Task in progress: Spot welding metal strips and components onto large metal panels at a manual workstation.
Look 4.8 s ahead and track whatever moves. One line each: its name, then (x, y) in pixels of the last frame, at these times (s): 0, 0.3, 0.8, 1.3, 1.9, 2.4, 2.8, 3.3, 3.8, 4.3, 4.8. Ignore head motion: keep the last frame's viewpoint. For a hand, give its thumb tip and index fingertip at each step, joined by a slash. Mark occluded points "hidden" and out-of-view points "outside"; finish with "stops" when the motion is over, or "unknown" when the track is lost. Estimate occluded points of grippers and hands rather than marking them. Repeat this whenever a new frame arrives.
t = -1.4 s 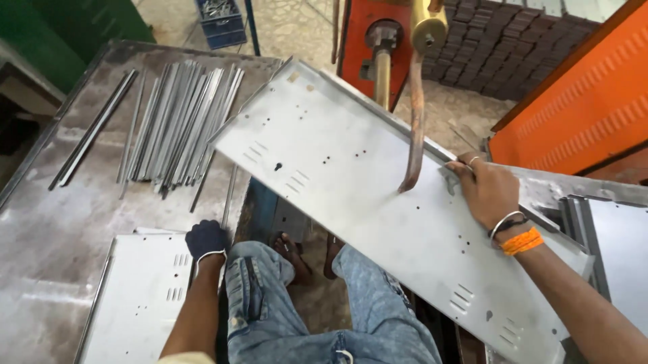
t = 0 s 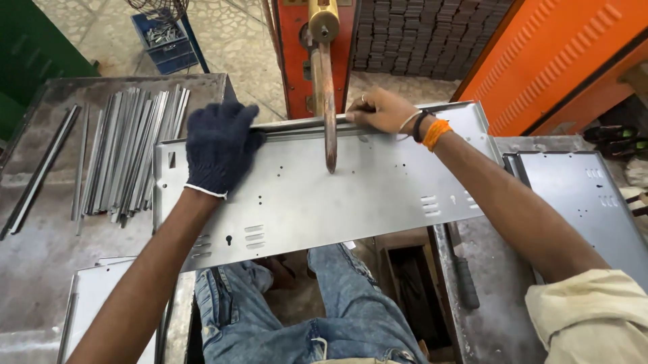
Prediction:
large grey metal panel with vent slots: (326, 184) (331, 183) (327, 180) (329, 178) (331, 178) (329, 181) (333, 180) (342, 215) (352, 220) (402, 219) (428, 209)
long narrow metal strip: (334, 120) (330, 121) (317, 122) (322, 121) (324, 120) (325, 121) (327, 119) (342, 147) (356, 155) (401, 154) (422, 149)
left hand: (263, 136)/(255, 120) (258, 134)/(235, 141) (179, 141)/(180, 129) (195, 136)/(188, 130) (197, 136)/(190, 131) (202, 138)/(201, 128) (195, 140)/(195, 135) (214, 175)/(216, 161) (222, 179)/(225, 166) (281, 168)/(275, 167) (305, 153)/(302, 141)
right hand: (351, 118)/(355, 115) (349, 124)/(348, 113) (352, 121)/(349, 114) (355, 121)/(351, 113) (354, 120)/(353, 112) (351, 120)/(353, 115) (342, 117)/(356, 118) (364, 149)/(375, 149) (370, 156)/(375, 150) (411, 157)/(429, 155) (429, 153)/(448, 150)

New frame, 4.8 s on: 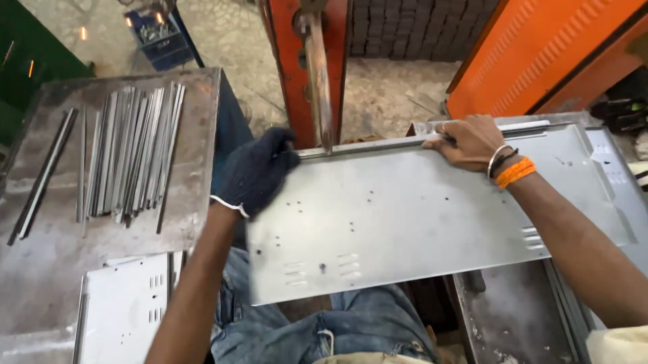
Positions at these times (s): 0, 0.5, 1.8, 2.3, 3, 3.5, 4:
large grey metal panel with vent slots: (425, 204) (462, 203) (257, 246) (244, 244) (190, 266) (234, 300) (271, 315)
long narrow metal strip: (417, 141) (454, 137) (258, 169) (240, 170) (186, 190) (225, 229) (263, 254)
left hand: (291, 151)/(288, 138) (300, 132)/(308, 113) (298, 165)/(289, 161) (295, 165)/(271, 167) (239, 186)/(216, 190) (275, 226)/(252, 227) (295, 267)/(286, 239)
right hand: (426, 144)/(446, 140) (456, 136)/(487, 136) (344, 155)/(347, 150) (341, 152)/(346, 147) (348, 158)/(337, 156) (358, 201)/(353, 183) (354, 253)/(363, 219)

